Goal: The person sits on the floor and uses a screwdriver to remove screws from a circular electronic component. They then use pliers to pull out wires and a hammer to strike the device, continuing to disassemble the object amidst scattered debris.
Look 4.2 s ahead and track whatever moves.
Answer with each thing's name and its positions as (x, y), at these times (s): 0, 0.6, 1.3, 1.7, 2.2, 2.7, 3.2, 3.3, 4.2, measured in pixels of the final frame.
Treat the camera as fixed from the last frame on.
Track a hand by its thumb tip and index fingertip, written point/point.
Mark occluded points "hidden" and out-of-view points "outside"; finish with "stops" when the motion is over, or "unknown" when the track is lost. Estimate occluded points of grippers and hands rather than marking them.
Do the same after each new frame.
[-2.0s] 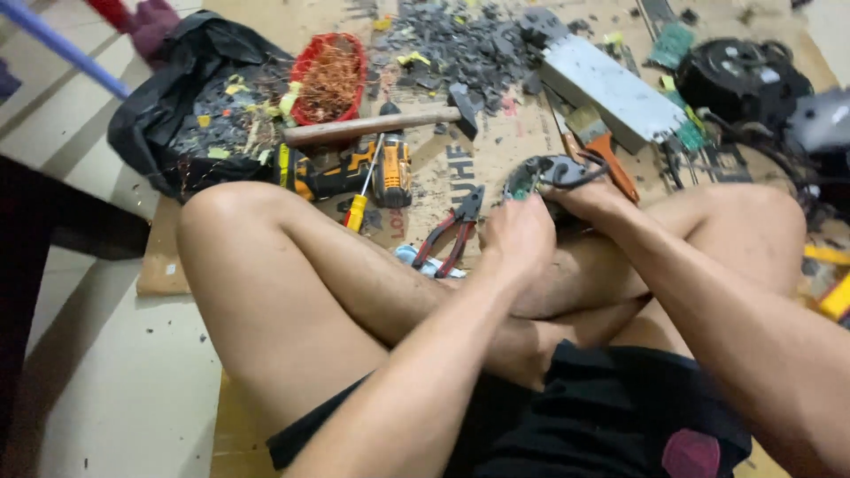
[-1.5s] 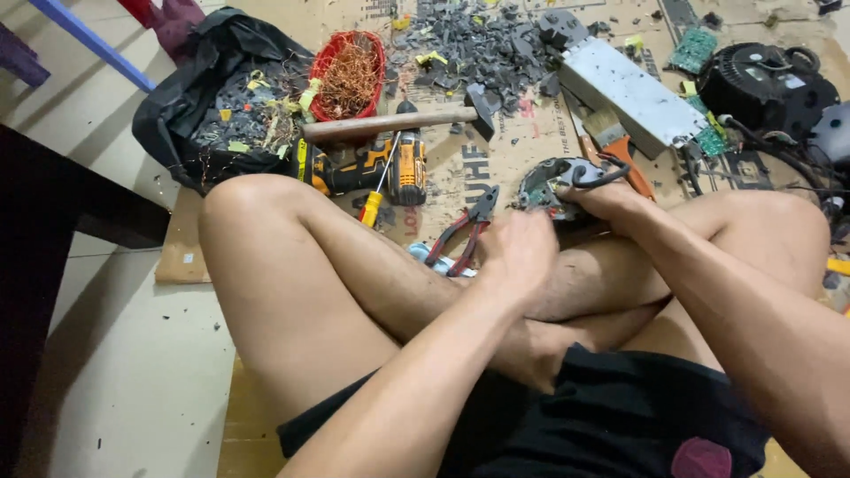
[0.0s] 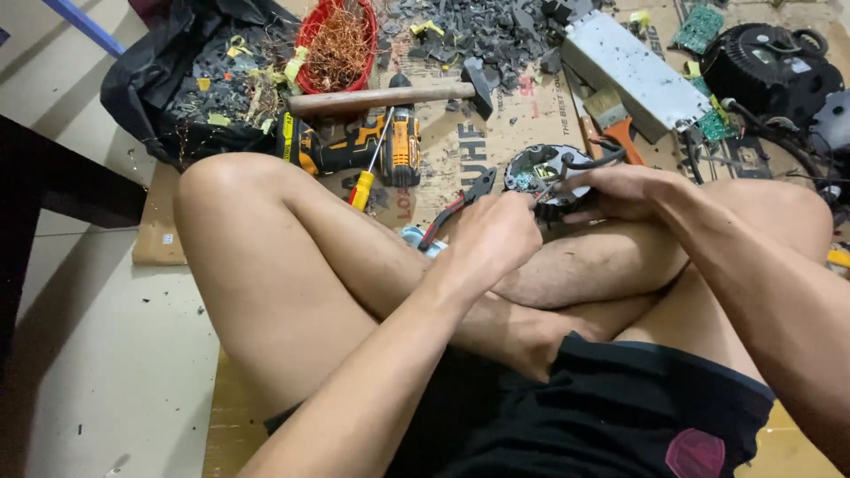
blue-handled screwdriver: (542, 195) (535, 189) hidden hidden (530, 153) (493, 192) (507, 196) (505, 198) (504, 206)
left hand: (537, 228)/(543, 226) (527, 217)/(528, 223) (541, 205)/(538, 215) (550, 183)/(557, 197) (530, 144)/(525, 159) (482, 181)/(492, 182) (487, 203)/(494, 195) (486, 207)/(494, 201) (486, 224)/(500, 218)
right hand: (557, 195)/(562, 186) (552, 191)/(565, 190) (565, 189)/(594, 177) (570, 183)/(596, 169) (566, 186)/(602, 151) (556, 188)/(580, 139) (549, 172)/(547, 165) (547, 169)/(548, 164) (579, 149)/(587, 155)

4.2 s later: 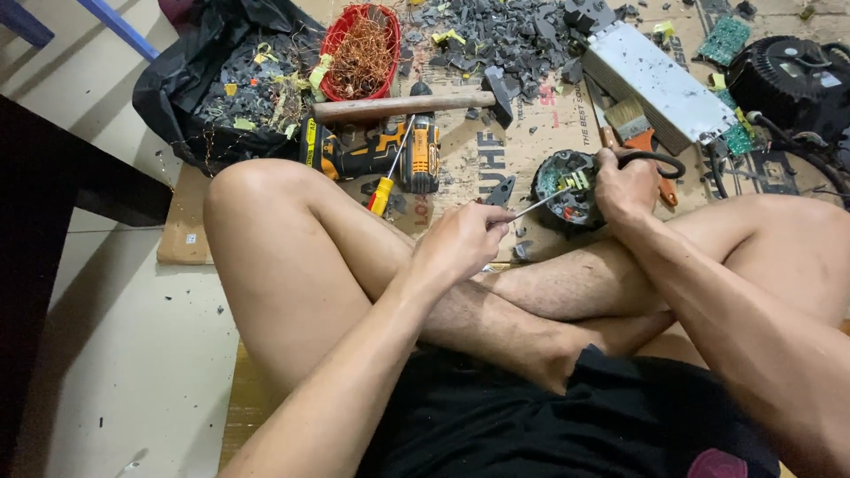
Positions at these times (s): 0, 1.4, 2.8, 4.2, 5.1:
round black electronic component with cable: (570, 190) (580, 197) (577, 178) (585, 178) (586, 178)
blue-handled screwdriver: (521, 212) (491, 183) (484, 149) stops
red and black pliers: (493, 204) (493, 204) (493, 204) (478, 184) (487, 181)
left hand: (502, 230)/(516, 224) (479, 225)/(475, 210) (524, 240)/(541, 244) (485, 237)/(471, 220) (476, 208)/(457, 175)
right hand: (595, 156)/(603, 162) (579, 203)/(603, 165) (582, 188)/(628, 174) (590, 181)/(616, 145) (595, 173)/(613, 145)

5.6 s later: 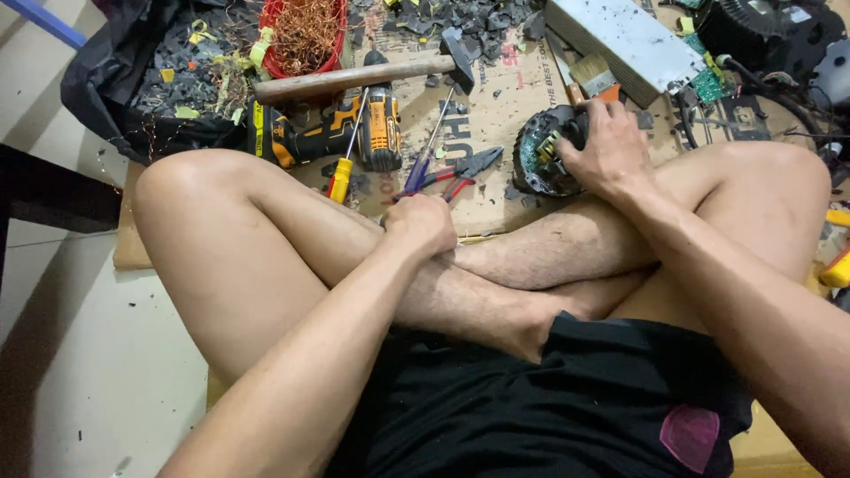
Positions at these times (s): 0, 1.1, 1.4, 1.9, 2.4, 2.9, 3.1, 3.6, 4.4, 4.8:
round black electronic component with cable: (550, 151) (536, 149) (536, 149) (536, 149) (536, 149) (536, 149) (536, 149) (537, 137) (535, 117) (535, 117)
wooden-handled hammer: (367, 74) (367, 74) (367, 74) (375, 79) (338, 31) (361, 50) (347, 68) stops
orange-handled paintbrush: (604, 89) (605, 92) (609, 77) (578, 105) (574, 88) (564, 93) (569, 92) (578, 77) (588, 86) (602, 80)
left hand: (439, 229)/(430, 223) (466, 213)/(454, 202) (465, 192)/(457, 194) (361, 118)/(331, 72) (306, 60)/(284, 54) (357, 90)/(330, 68) (425, 145)/(408, 127) (441, 175)/(442, 183) (443, 224)/(438, 221) (444, 222)/(436, 218)
right hand: (562, 140)/(582, 111) (599, 116)/(634, 118) (619, 105)/(636, 98) (587, 137)/(605, 132) (585, 96)/(601, 129) (582, 117)/(584, 124) (571, 115)/(584, 137) (565, 138)/(585, 123) (584, 102)/(593, 133) (598, 105)/(611, 116)

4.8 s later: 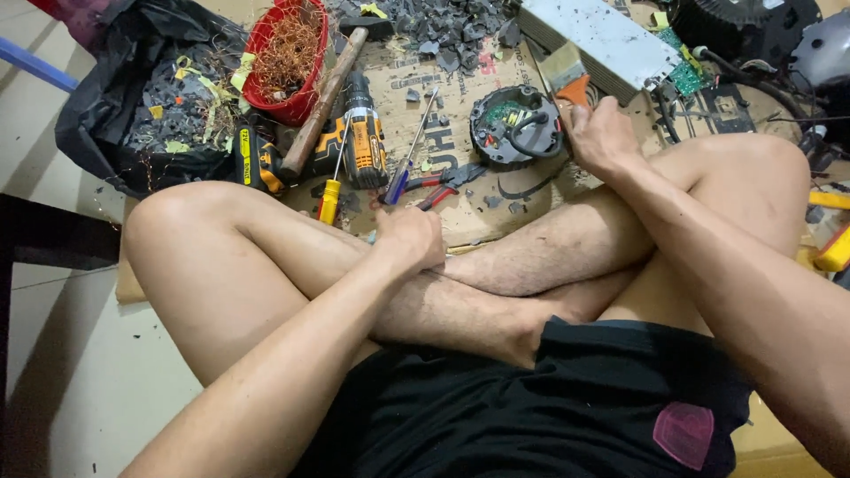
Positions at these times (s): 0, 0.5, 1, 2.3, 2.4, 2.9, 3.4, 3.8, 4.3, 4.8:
round black electronic component with cable: (514, 127) (514, 127) (514, 127) (514, 127) (514, 127) (506, 133) (515, 152) (504, 155) (514, 134) (510, 159)
blue-handled screwdriver: (410, 153) (410, 153) (410, 153) (402, 136) (393, 135) (417, 151) (341, 140) (420, 146) stops
orange-handled paintbrush: (572, 88) (567, 112) (550, 103) (555, 111) (554, 113) (544, 120) stops
left hand: (431, 238)/(424, 234) (407, 255)/(388, 245) (398, 206)/(398, 205) (396, 161)/(390, 178) (390, 150)/(396, 171) (399, 160)/(414, 174) (330, 137)/(348, 136) (403, 217)/(388, 217) (401, 262)/(391, 255) (414, 244)/(402, 240)
right hand: (574, 110)/(590, 119) (552, 88)/(589, 88) (564, 96)/(585, 89) (549, 115)/(561, 107) (548, 122)/(556, 112) (528, 178)/(519, 147) (527, 164)/(534, 154) (497, 184)/(503, 126) (506, 134)/(526, 118) (499, 172)/(513, 123)

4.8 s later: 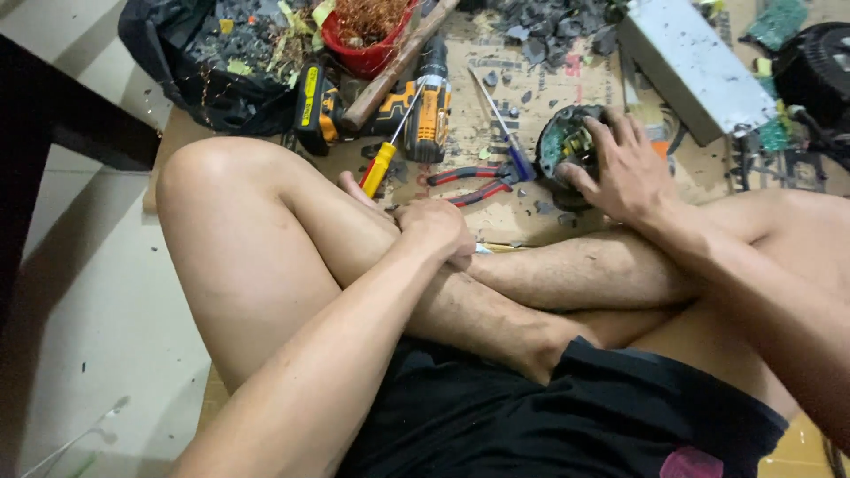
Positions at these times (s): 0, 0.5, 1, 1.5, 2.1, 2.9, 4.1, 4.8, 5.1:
round black electronic component with cable: (574, 157) (576, 155) (576, 154) (579, 148) (581, 142) (593, 137) (578, 135) (577, 134) (572, 130)
wooden-handled hammer: (401, 61) (397, 54) (415, 40) (555, 118) (588, 166) (686, 85) (625, 101) (515, 106) (472, 101)
left hand: (453, 224)/(439, 217) (367, 119)/(353, 96) (396, 69)/(413, 66) (523, 179)/(512, 177) (546, 185)/(519, 218) (612, 137)/(585, 154) (589, 174)/(554, 200) (520, 132)/(491, 158) (464, 122)/(445, 120)
right hand: (563, 168)/(588, 119) (576, 168)/(614, 116) (579, 171)/(624, 114) (575, 178)/(617, 100) (611, 137)/(616, 149) (603, 128)/(610, 148) (610, 132)/(616, 150) (613, 138)/(649, 123) (568, 154)/(576, 150)

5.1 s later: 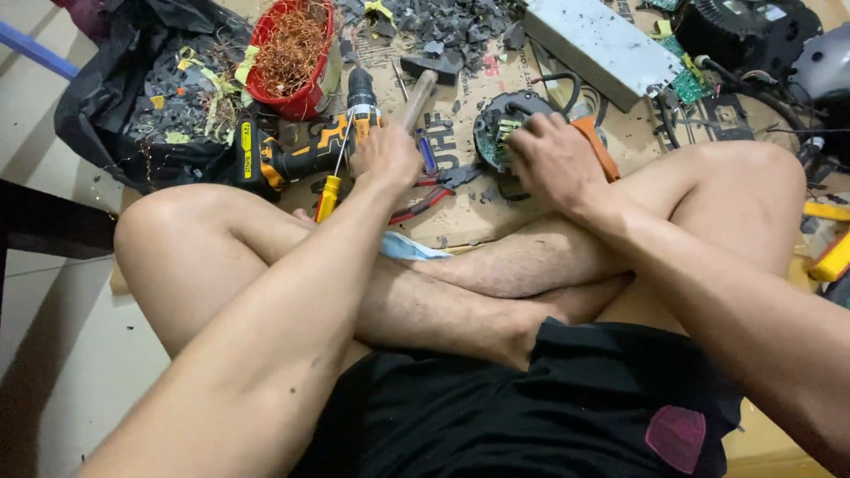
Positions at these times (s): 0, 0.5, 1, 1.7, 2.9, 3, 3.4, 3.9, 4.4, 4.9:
round black electronic component with cable: (513, 130) (526, 128) (523, 133) (532, 150) (523, 157) (520, 153) (510, 153) (516, 135) (530, 140) (530, 140)
blue-handled screwdriver: (417, 122) (417, 122) (417, 122) (424, 141) (403, 208) (394, 193) (370, 175) (406, 149) (454, 139) (451, 129)
left hand: (410, 139)/(393, 141) (461, 199)/(456, 177) (459, 215)/(445, 190) (445, 170)/(416, 165) (431, 210)/(440, 198) (432, 190)/(441, 190) (416, 185)/(425, 186) (438, 185)/(447, 180) (441, 178)/(452, 171) (446, 170)/(457, 167)
right hand: (512, 152)/(519, 147) (522, 144)/(535, 122) (511, 142)/(533, 81) (519, 148)/(551, 104) (525, 152)/(560, 102) (526, 148)/(562, 100) (525, 152)/(561, 110) (524, 135)/(562, 93) (536, 109)/(565, 119) (692, 163)/(701, 178)

